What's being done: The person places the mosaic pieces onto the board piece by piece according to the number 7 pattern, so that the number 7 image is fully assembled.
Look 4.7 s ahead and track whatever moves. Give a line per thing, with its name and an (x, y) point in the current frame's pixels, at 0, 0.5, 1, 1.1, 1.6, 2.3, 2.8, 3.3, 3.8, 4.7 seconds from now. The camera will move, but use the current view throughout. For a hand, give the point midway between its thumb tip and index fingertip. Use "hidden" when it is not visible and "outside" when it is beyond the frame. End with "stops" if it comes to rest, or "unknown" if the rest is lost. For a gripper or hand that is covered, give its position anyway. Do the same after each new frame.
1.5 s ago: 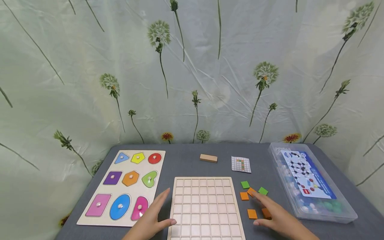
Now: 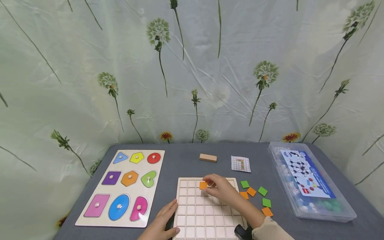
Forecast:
orange square mosaic tile: (203, 185) (200, 191) stops
green square mosaic tile: (245, 184) (245, 184) (245, 184) (245, 184) (245, 184) (244, 184) (233, 176) (211, 185) (209, 192) (208, 192)
right hand: (201, 188) (197, 193) (199, 192) (200, 189) (235, 179) (242, 186) (232, 179) (209, 187) (206, 193) (223, 186)

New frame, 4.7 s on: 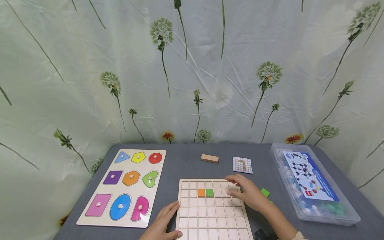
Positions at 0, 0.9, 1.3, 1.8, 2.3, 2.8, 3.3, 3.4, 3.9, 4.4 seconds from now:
orange square mosaic tile: hidden (247, 199) (241, 192) (220, 186) (219, 192) stops
right hand: (225, 187) (243, 201) (237, 193) (217, 189) (216, 194) (217, 193) (232, 185) (239, 184) (258, 193) (258, 195)

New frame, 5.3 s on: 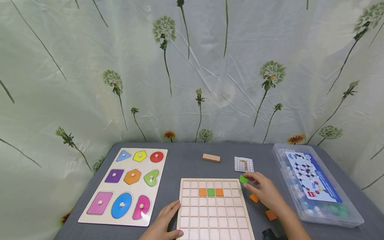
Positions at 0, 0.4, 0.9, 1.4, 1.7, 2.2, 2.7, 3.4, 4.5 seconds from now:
green square mosaic tile: (243, 179) (223, 187) (221, 200) stops
orange square mosaic tile: (254, 198) (254, 198) (254, 198) (254, 198) (254, 198) (254, 198) (252, 198) (235, 202) (221, 211)
right hand: (242, 182) (222, 190) (219, 202) (219, 202) (227, 193) (250, 194) (251, 200) (233, 204) (221, 213)

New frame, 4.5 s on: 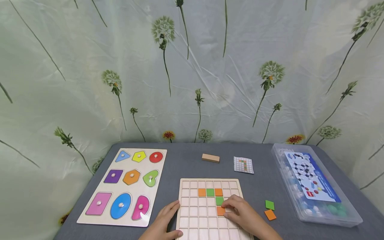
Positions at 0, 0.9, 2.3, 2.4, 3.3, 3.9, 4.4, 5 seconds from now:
green square mosaic tile: (269, 205) (269, 205) (242, 204) (237, 208) (222, 222) stops
right hand: (220, 213) (260, 204) (239, 206) (233, 210) (221, 225) (249, 209) (266, 218) (262, 220)

